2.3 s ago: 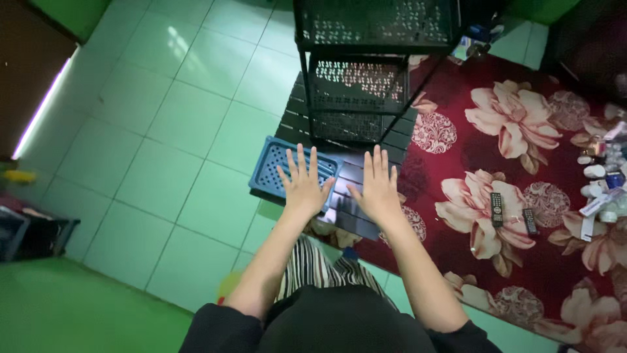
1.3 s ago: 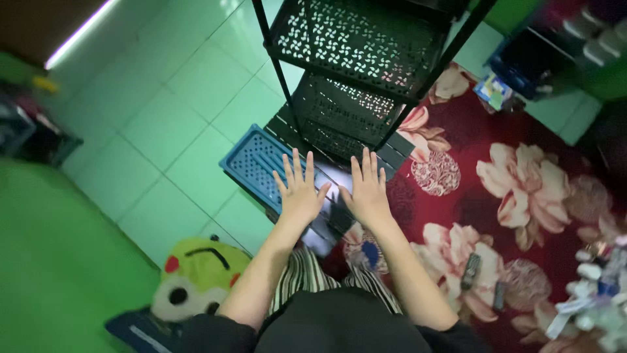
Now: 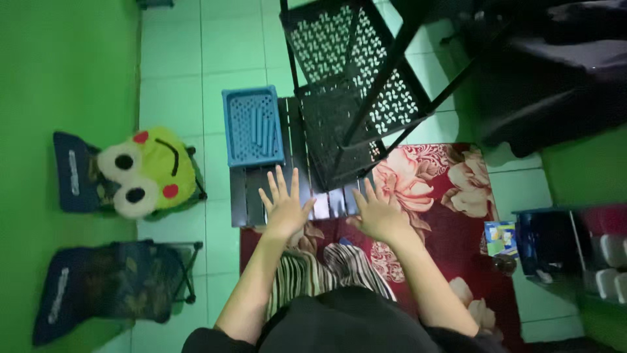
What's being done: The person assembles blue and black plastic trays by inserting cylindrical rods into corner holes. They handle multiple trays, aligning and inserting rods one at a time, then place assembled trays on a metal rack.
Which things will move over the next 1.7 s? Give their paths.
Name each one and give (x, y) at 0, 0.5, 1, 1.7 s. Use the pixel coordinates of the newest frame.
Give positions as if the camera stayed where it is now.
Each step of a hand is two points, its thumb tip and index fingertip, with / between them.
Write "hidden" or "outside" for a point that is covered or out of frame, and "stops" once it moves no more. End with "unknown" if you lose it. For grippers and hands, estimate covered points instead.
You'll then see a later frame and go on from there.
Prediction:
left hand: (315, 202)/(293, 170) (328, 201)/(299, 175) (321, 186)/(285, 168) (296, 118)/(243, 111)
right hand: (350, 224)/(357, 189) (363, 185)/(369, 159) (383, 165)/(388, 147) (398, 60)/(417, 32)

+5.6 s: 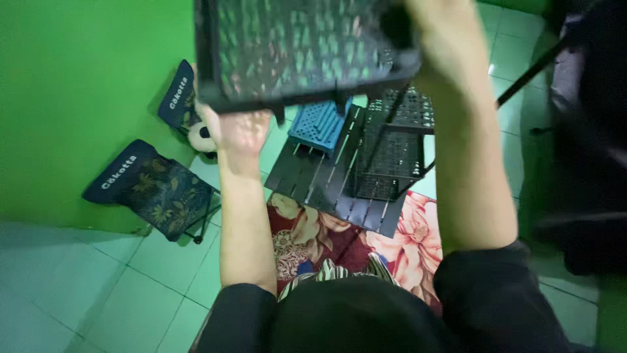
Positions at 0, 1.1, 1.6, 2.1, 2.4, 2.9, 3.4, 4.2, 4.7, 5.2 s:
black perforated tray: (309, 47) (303, 155) (301, 156) (300, 152) (303, 154) (308, 162) (311, 159) (314, 166) (314, 161) (307, 162)
black rod: (326, 55) (326, 55) (406, 84) (268, 154) (268, 164) (276, 173) (279, 169) (281, 170) (280, 170) (275, 173)
black rod: (534, 71) (534, 71) (534, 71) (534, 71) (534, 71) (534, 71) (504, 89) (322, 143) (298, 169) (285, 166)
left hand: (195, 76)/(232, 58) (270, 169)/(280, 163) (268, 169)/(277, 163) (271, 175)/(275, 170) (281, 177)/(277, 168) (287, 179)/(283, 165) (291, 175)/(287, 161) (292, 181)/(290, 169) (289, 177)/(289, 166) (284, 175)/(282, 164)
right hand: outside (395, 119)/(415, 109) (402, 97)/(404, 90) (286, 185)/(290, 175) (286, 198)/(290, 189) (437, 141)/(468, 137) (457, 115)/(473, 112) (320, 196)/(326, 180) (308, 195)/(311, 180) (392, 22)/(408, 16)

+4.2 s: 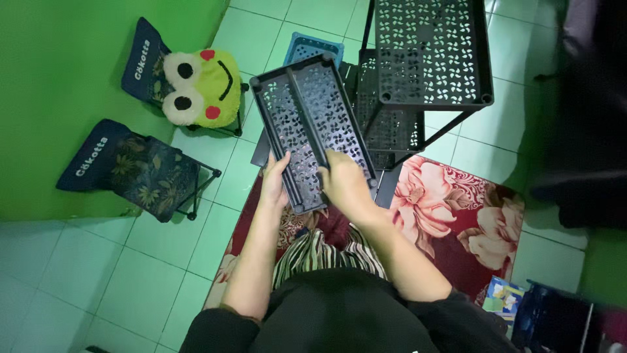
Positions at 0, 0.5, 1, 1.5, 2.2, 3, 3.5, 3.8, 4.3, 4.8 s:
black perforated tray: (312, 132) (312, 127) (305, 129) (305, 131) (303, 128) (304, 139) (304, 143) (302, 143) (288, 144) (286, 142)
black rod: (275, 142) (274, 142) (269, 145) (271, 145) (268, 144) (269, 152) (266, 158) (263, 159) (259, 167) (259, 163)
black rod: (308, 118) (291, 143) (276, 142) (276, 142) (274, 140) (275, 149) (273, 157) (272, 158) (264, 164) (264, 159)
black rod: hidden hidden outside outside outside outside (283, 138) (282, 156) (270, 160) (270, 156)
left hand: (289, 153)/(286, 138) (286, 148)/(284, 136) (280, 146)/(277, 134) (280, 146)/(279, 137) (278, 145)/(277, 133) (278, 156)/(276, 142) (277, 165)/(277, 154) (275, 166)/(275, 155) (268, 164)/(266, 153) (264, 162)/(262, 151)
right hand: (319, 169)/(324, 150) (305, 170)/(307, 154) outside outside outside outside (294, 170)/(297, 157) (288, 178)/(293, 160) outside outside

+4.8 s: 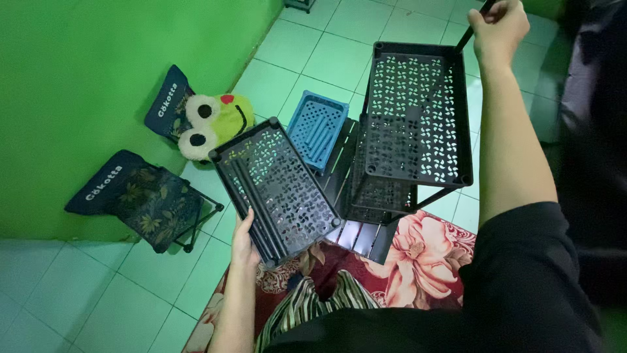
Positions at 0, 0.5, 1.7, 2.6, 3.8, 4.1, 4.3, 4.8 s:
black perforated tray: (276, 192) (277, 193) (291, 205) (243, 189) (297, 167) (300, 166) (300, 166) (287, 164)
black rod: (252, 207) (251, 208) (263, 221) hidden hidden hidden hidden hidden
black rod: (258, 204) (257, 205) (271, 220) hidden hidden hidden hidden hidden
black rod: (477, 22) (473, 18) (274, 217) (248, 200) hidden hidden hidden hidden
left hand: (251, 210)/(251, 198) (252, 211)/(252, 199) (263, 228)/(263, 214) (224, 216)/(221, 206) (238, 222)/(242, 221) (243, 217)/(246, 216) (244, 217)/(246, 215) (250, 215)/(255, 213)
right hand: (472, 13)/(492, 11) (474, 13)/(484, 6) (285, 241)/(290, 228) (278, 248)/(280, 239) (315, 182)/(318, 166) (325, 188)/(330, 180) (320, 187)/(331, 177) (303, 179)/(308, 191)

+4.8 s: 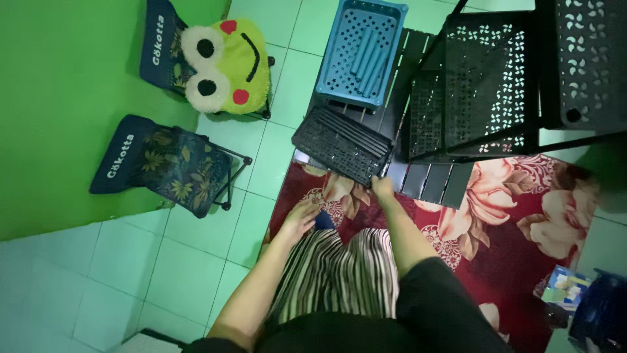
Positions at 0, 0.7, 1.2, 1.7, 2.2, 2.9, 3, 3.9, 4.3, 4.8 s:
black perforated tray: (343, 145) (294, 187) (283, 193) (298, 190) (302, 189) (283, 182) (276, 181) (277, 177) (274, 178) (286, 183)
black rod: hidden (289, 195) (281, 217) (292, 216) (295, 217) (274, 211) (269, 211) (280, 211) (279, 212) hidden
black rod: hidden (291, 185) (281, 210) (292, 207) (296, 208) (275, 203) (269, 203) (280, 203) (280, 203) hidden
black rod: hidden (292, 176) (281, 202) (293, 199) (297, 200) (275, 195) (269, 196) (279, 196) (280, 195) hidden
black rod: hidden (294, 167) (281, 194) (294, 192) (298, 193) (276, 187) (269, 188) (280, 187) (279, 187) hidden
small black hook: hidden hidden hidden hidden hidden (318, 224) (321, 154) (317, 154) (321, 159) (320, 180)
left hand: (307, 204)/(312, 199) (283, 210)/(286, 197) (295, 227)/(267, 213) (307, 229)/(276, 215) (313, 230)/(281, 215) (294, 230)/(262, 208) (286, 230)/(253, 210) (290, 222)/(259, 207) (293, 221)/(261, 209) (280, 228)/(261, 201)
right hand: (366, 163)/(373, 174) (360, 237)/(362, 237) (358, 198)/(385, 187) (385, 186)/(404, 180) (398, 191)/(406, 188) (320, 253)/(335, 230) (337, 248)/(364, 225) (367, 218)/(378, 212) (376, 223)/(378, 221) (300, 222)/(325, 201)

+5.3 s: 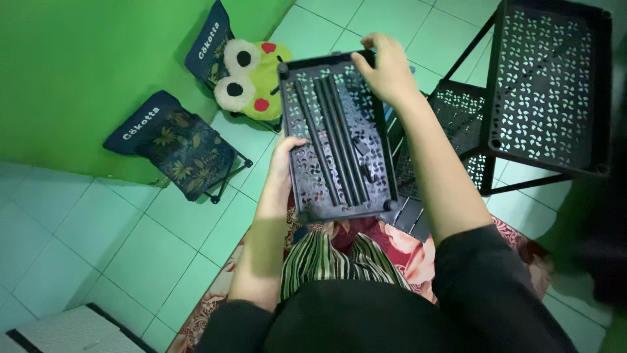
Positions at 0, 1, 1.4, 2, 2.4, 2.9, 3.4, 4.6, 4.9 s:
black perforated tray: (338, 137) (340, 152) (340, 145) (296, 113) (302, 127) (338, 124) (356, 115) (360, 172) (360, 172)
small black hook: (360, 145) (367, 192) hidden hidden hidden hidden hidden hidden hidden
left hand: (300, 142)/(302, 119) (304, 151)/(313, 128) (304, 147)/(308, 126) (290, 139)/(272, 128) (287, 150)/(263, 154) (286, 162)/(271, 153) (289, 155)/(276, 147) (446, 134)/(452, 127) (501, 128)/(505, 124)
right hand: (354, 57)/(365, 41) (342, 65)/(347, 67) (325, 89)/(330, 97) (339, 174)/(337, 176) (338, 171)/(335, 172) (350, 144)/(348, 142) (372, 130)/(366, 136) (555, 220)/(570, 210) (553, 219)/(585, 202)

